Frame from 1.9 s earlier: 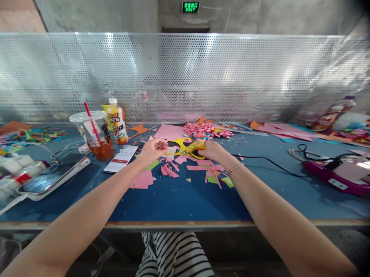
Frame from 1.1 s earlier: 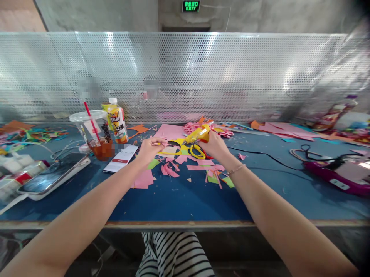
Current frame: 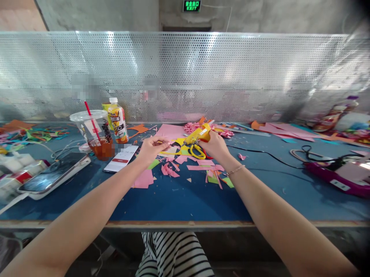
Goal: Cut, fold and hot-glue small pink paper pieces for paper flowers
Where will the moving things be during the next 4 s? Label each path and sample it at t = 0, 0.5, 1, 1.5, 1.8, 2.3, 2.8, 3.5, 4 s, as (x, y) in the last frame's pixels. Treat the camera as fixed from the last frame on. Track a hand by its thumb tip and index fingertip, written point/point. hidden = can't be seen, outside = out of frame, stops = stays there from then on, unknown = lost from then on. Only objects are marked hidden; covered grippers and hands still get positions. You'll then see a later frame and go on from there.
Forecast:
yellow hot glue gun: (199, 133) (195, 133) (194, 134) (192, 135) (192, 134) (192, 135) (193, 133) (195, 146) (199, 148)
left hand: (169, 144)/(169, 141) (168, 146)/(165, 143) (167, 147)/(159, 143) (169, 148)/(162, 145) stops
right hand: (198, 140)/(203, 136) (195, 143)/(201, 137) (195, 141)/(198, 138) (194, 142)/(197, 140) (194, 142)/(198, 140) (194, 142)/(198, 141) (194, 141)/(198, 141) (197, 146)/(200, 145) (172, 176)/(173, 171)

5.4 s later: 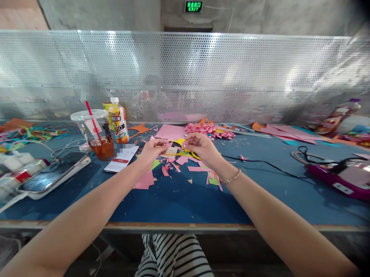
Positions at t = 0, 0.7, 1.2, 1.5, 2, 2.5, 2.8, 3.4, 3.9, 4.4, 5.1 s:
small folded pink paper piece: (168, 144) (169, 144) (170, 144) (169, 144) (170, 145) (171, 147) (173, 148) stops
right hand: (184, 146)/(186, 140) (183, 146)/(182, 144) (182, 147)/(181, 146) (185, 144)/(183, 146) (187, 141)/(185, 144) (182, 148)/(183, 145) stops

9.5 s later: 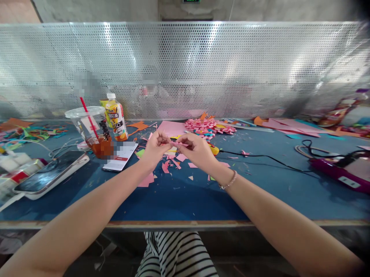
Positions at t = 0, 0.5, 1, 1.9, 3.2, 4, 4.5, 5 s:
yellow hot glue gun: hidden hidden hidden hidden (207, 140) (207, 140) (207, 140) (197, 143)
small folded pink paper piece: (175, 144) (175, 144) (175, 143) (175, 144) (161, 146) hidden hidden hidden
small folded pink paper piece: hidden hidden hidden hidden (164, 167) (181, 146) (178, 147) (170, 145)
left hand: (172, 145)/(167, 139) (173, 144)/(168, 139) (174, 144)/(169, 140) (173, 145)/(168, 139) (163, 148)/(161, 143) (164, 168)/(162, 165) (176, 148)/(174, 149) (171, 143)/(166, 144)
right hand: (175, 144)/(177, 145) (176, 144)/(178, 145) (176, 143)/(178, 143) (175, 144)/(178, 144) (167, 171)/(162, 152) (182, 148)/(184, 144) (180, 151)/(182, 148) (198, 148)/(199, 146)

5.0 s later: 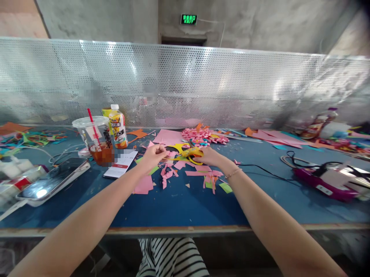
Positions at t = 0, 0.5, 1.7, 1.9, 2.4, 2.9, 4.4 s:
yellow hot glue gun: (193, 153) (197, 140) (193, 139) (193, 139) (194, 138) (194, 138) (198, 150)
right hand: (195, 157)/(195, 155) (195, 148)/(203, 144) (194, 147)/(197, 144) (194, 146)/(198, 144) (195, 146)/(199, 144) (195, 146)/(199, 145) (197, 151)/(200, 149)

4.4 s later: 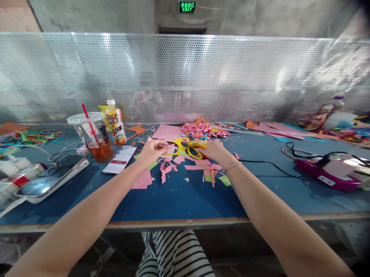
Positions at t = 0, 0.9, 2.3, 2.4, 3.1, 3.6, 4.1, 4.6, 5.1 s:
small folded pink paper piece: (170, 147) (160, 143) (170, 149) (170, 149) (171, 149) stops
small pink paper strip: (167, 166) (165, 164) (174, 149) stops
left hand: (168, 150)/(168, 145) (160, 146)/(159, 145) (169, 151)/(168, 149) (169, 151)/(169, 149) (171, 152)/(170, 148) (171, 152)/(171, 149) (172, 152)/(171, 150) (172, 153)/(172, 151) (173, 154)/(174, 152)
right hand: (197, 145)/(200, 143) (171, 168)/(165, 164) (175, 151)/(178, 149) stops

